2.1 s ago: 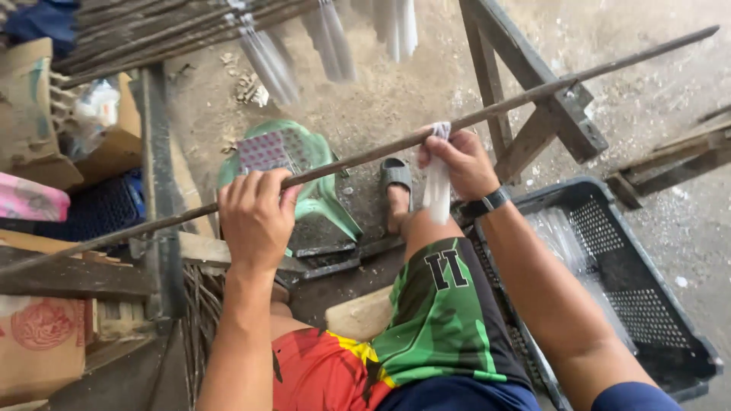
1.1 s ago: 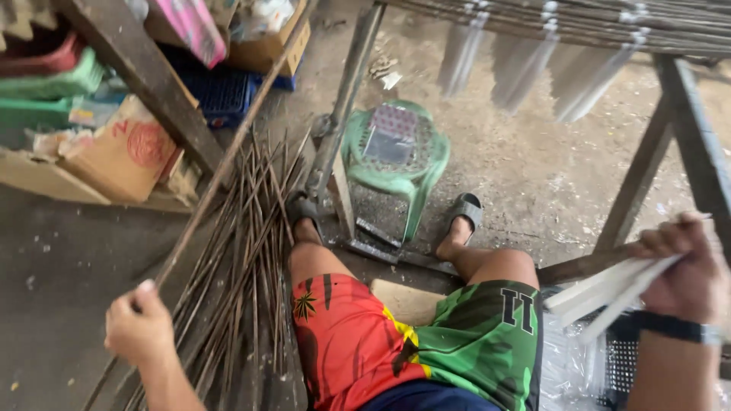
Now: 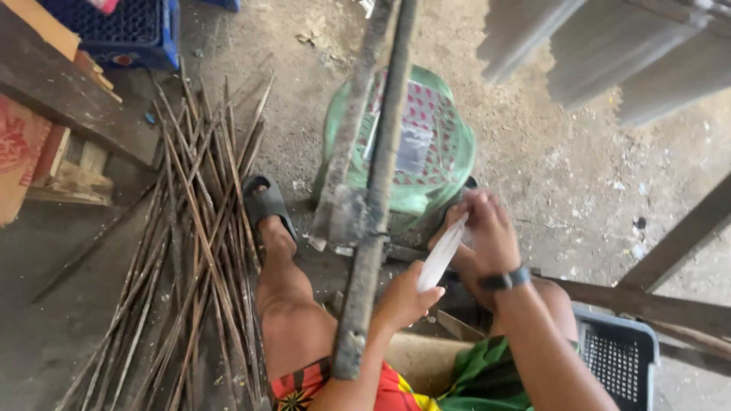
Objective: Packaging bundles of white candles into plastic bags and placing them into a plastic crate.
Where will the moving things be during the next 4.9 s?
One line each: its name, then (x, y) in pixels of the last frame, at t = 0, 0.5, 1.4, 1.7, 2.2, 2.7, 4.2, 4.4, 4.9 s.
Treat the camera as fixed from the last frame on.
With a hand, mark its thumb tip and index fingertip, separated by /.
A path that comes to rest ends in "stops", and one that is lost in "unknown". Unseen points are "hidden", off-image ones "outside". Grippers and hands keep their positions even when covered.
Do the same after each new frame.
bundle of white candles: (442, 253) (431, 237) (469, 288) (507, 364) (529, 377) outside outside (517, 395) (508, 361)
clear plastic bag: (409, 148) (409, 148) (473, 294) (500, 355) (512, 383) (535, 358) (540, 368) (489, 333) (479, 332)
left hand: (440, 290)/(428, 276) (436, 269)/(423, 262) (465, 314)/(454, 298) (488, 379)/(477, 350) (506, 390)/(488, 360) outside/(487, 397) outside (473, 352)/(469, 343) (417, 322)/(429, 321)
right hand: (480, 189)/(469, 189) (473, 129)/(493, 132) (479, 304)/(486, 304) (485, 379)/(496, 372) (528, 392)/(522, 390) (543, 373)/(542, 366) (519, 405)/(513, 404) (493, 363)/(490, 357) (466, 405)/(461, 401)

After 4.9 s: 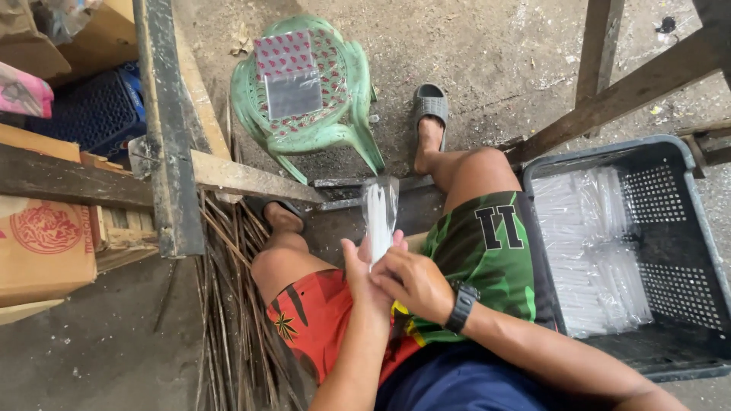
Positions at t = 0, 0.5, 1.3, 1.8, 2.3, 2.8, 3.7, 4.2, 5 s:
bundle of white candles: (379, 226) (425, 255) (467, 228) (547, 221) (631, 249) (625, 218) (619, 187) hidden hidden
clear plastic bag: (380, 217) (428, 253) (467, 231) (546, 225) (621, 252) (620, 214) (617, 187) hidden hidden
left hand: (344, 233)/(372, 231) (378, 253)/(413, 235) (419, 285)/(416, 279) (426, 254)/(429, 241) (525, 240)/(525, 228) (510, 220)/(510, 222) (428, 202)/(429, 214) (345, 215)/(347, 218) (341, 209)/(343, 213)
right hand: (375, 278)/(373, 277) (441, 213)/(411, 217) (460, 217)/(428, 205) (514, 220)/(493, 204) (582, 249)/(568, 244) (609, 225)/(608, 217) (553, 172)/(545, 166) outside outside

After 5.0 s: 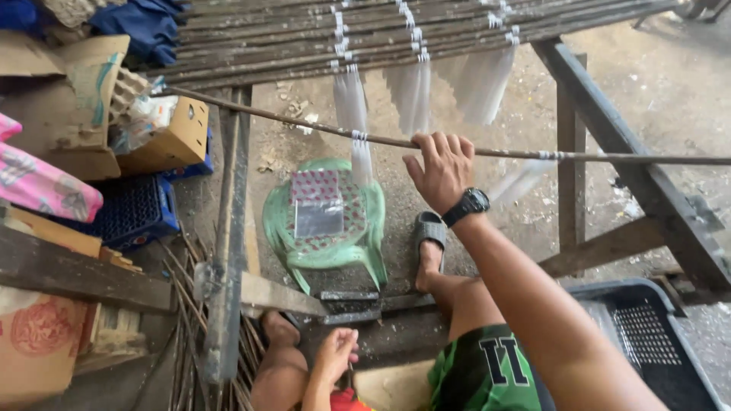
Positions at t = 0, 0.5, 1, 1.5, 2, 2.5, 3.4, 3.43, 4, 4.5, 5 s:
long wooden stick: (457, 150) (452, 255) (459, 250) (430, 239) (460, 243) (415, 251) stops
bundle of white candles: (362, 162) (389, 322) (399, 333) (292, 350) outside (418, 408) (362, 314) (361, 313) (366, 308) (359, 309) (354, 299)
clear plastic bag: (319, 218) (319, 218) (319, 218) (319, 218) (319, 218) (319, 218) (325, 219) (326, 220) (323, 214) (296, 190) (327, 183)
bundle of white candles: hidden hidden (450, 287) (497, 290) (597, 277) (473, 265) stops
bundle of white candles: (523, 180) (572, 264) (578, 274) (609, 243) (581, 247) (558, 250) stops
left hand: (355, 333)/(356, 336) (336, 319)/(326, 281) (413, 318)/(417, 311) (256, 335)/(267, 325) outside/(185, 389) (440, 398)/(439, 398) (368, 327)/(364, 325) (368, 325)/(364, 326) (374, 321)/(368, 322) (365, 320)/(362, 323) (364, 320)/(360, 321)
right hand: (406, 155)/(414, 144) (440, 274)/(447, 260) (447, 270)/(452, 262) (497, 264)/(494, 250) (462, 266)/(464, 256) (403, 348)/(398, 382) (346, 216)/(338, 214) (344, 219)/(339, 215) (329, 200)/(334, 208) (303, 166)/(297, 160) (350, 172)/(345, 170)

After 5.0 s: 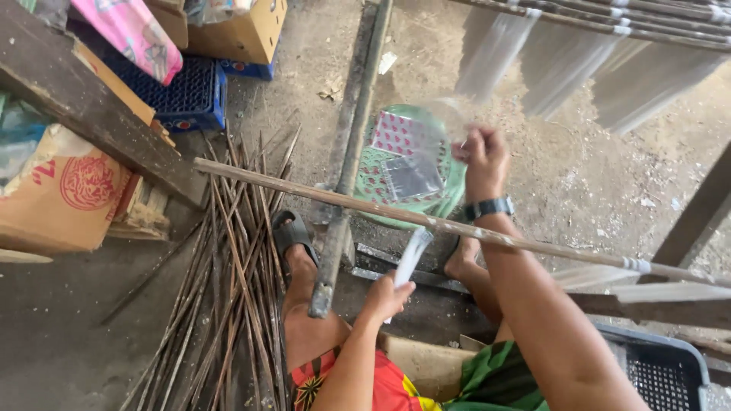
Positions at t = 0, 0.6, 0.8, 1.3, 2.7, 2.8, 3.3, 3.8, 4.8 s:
bundle of white candles: (408, 263) (424, 314) (464, 341) (440, 356) (482, 382) (465, 368) (452, 357) (444, 350) outside
clear plastic bag: (440, 135) (472, 312) (522, 363) (506, 351) (546, 384) (542, 389) (517, 392) (507, 395) (540, 368)
left hand: (414, 287)/(405, 285) (451, 340)/(445, 329) (494, 377)/(482, 357) (467, 363)/(462, 362) (503, 406)/(491, 400) (496, 404)/(484, 393) (478, 385)/(470, 386) (469, 377)/(465, 376) outside
right hand: (475, 133)/(469, 128) (500, 333)/(489, 323) (492, 383)/(486, 368) (556, 392)/(534, 368) (524, 401)/(511, 392) (528, 398)/(514, 388) (553, 388)/(538, 385) (520, 399)/(512, 401) (532, 382)/(532, 372)

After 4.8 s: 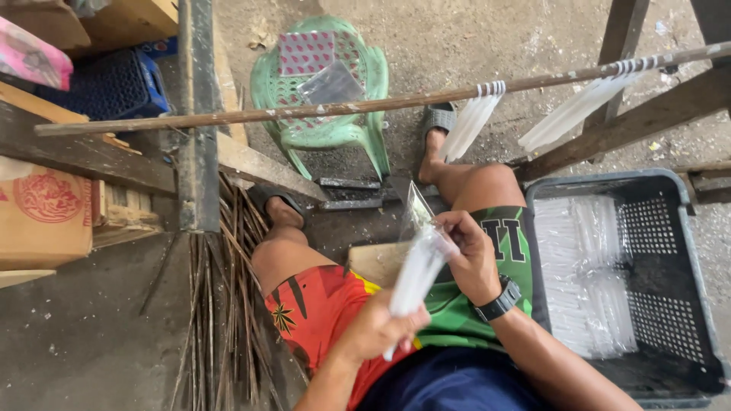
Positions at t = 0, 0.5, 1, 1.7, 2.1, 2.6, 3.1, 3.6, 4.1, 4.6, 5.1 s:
bundle of white candles: (413, 285) (403, 287) (397, 232) (466, 251) (480, 250) (530, 244) (642, 263) (644, 296) (611, 295) (604, 319) (707, 307)
clear plastic bag: (420, 219) (408, 221) (394, 221) (467, 247) (479, 252) (529, 245) (641, 262) (640, 287) (608, 294) (604, 319) (707, 307)
left hand: (428, 316)/(422, 322) (422, 300)/(422, 287) (383, 227)/(398, 239) (424, 284)/(434, 262) (440, 290)/(441, 281) (445, 278)/(452, 286) (421, 236)/(403, 219) (547, 271)/(522, 216) (481, 250)/(472, 229) (482, 249)/(472, 234) (471, 257)/(465, 244)
right hand: (436, 237)/(435, 228) (413, 265)/(399, 247) (404, 233)/(400, 232) (480, 232)/(455, 215) (492, 235)/(475, 216) (529, 234)/(514, 211) (615, 250)/(566, 220) (554, 287)/(539, 266) (636, 306)/(607, 305) (608, 330)/(588, 318) (549, 221)/(541, 211)

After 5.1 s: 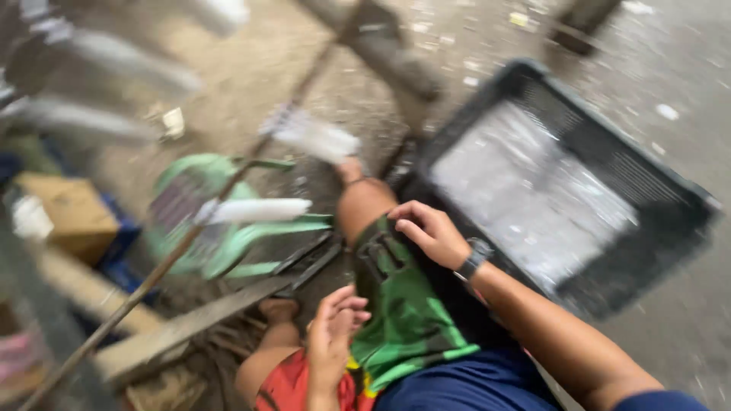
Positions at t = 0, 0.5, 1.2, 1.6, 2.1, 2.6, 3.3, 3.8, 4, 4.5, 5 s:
long wooden stick: (196, 228) (227, 206) (242, 180) (223, 174) (239, 161) (231, 145) (274, 204) stops
bundle of white candles: (257, 210) (260, 213) (249, 295) (156, 385) (127, 376) outside (262, 344) (259, 325) (263, 305) (300, 263) (293, 266)
bundle of white candles: (314, 135) (309, 122) hidden hidden hidden hidden (294, 177) stops
clear plastic bag: (203, 221) (203, 221) (203, 221) (203, 221) (203, 221) (203, 221) (203, 221) (203, 221) (203, 221) (203, 221) (215, 209)
left hand: (348, 309)/(350, 291) (268, 207)/(257, 193) (233, 291)/(240, 275) (121, 401)/(143, 355) (111, 384)/(132, 379) outside (249, 353)/(257, 329) (237, 343)/(270, 326) (270, 313)/(278, 309) (303, 290)/(303, 282) (292, 291)/(292, 281)
right hand: (399, 223)/(391, 217) (231, 208)/(202, 185) (218, 197)/(218, 180) (204, 193)/(207, 174) (210, 187)/(212, 172) (223, 151)/(225, 139) (217, 325)/(218, 308) (216, 301)/(220, 308) (222, 292)/(222, 295) (215, 220)/(213, 219) (229, 215)/(233, 211)

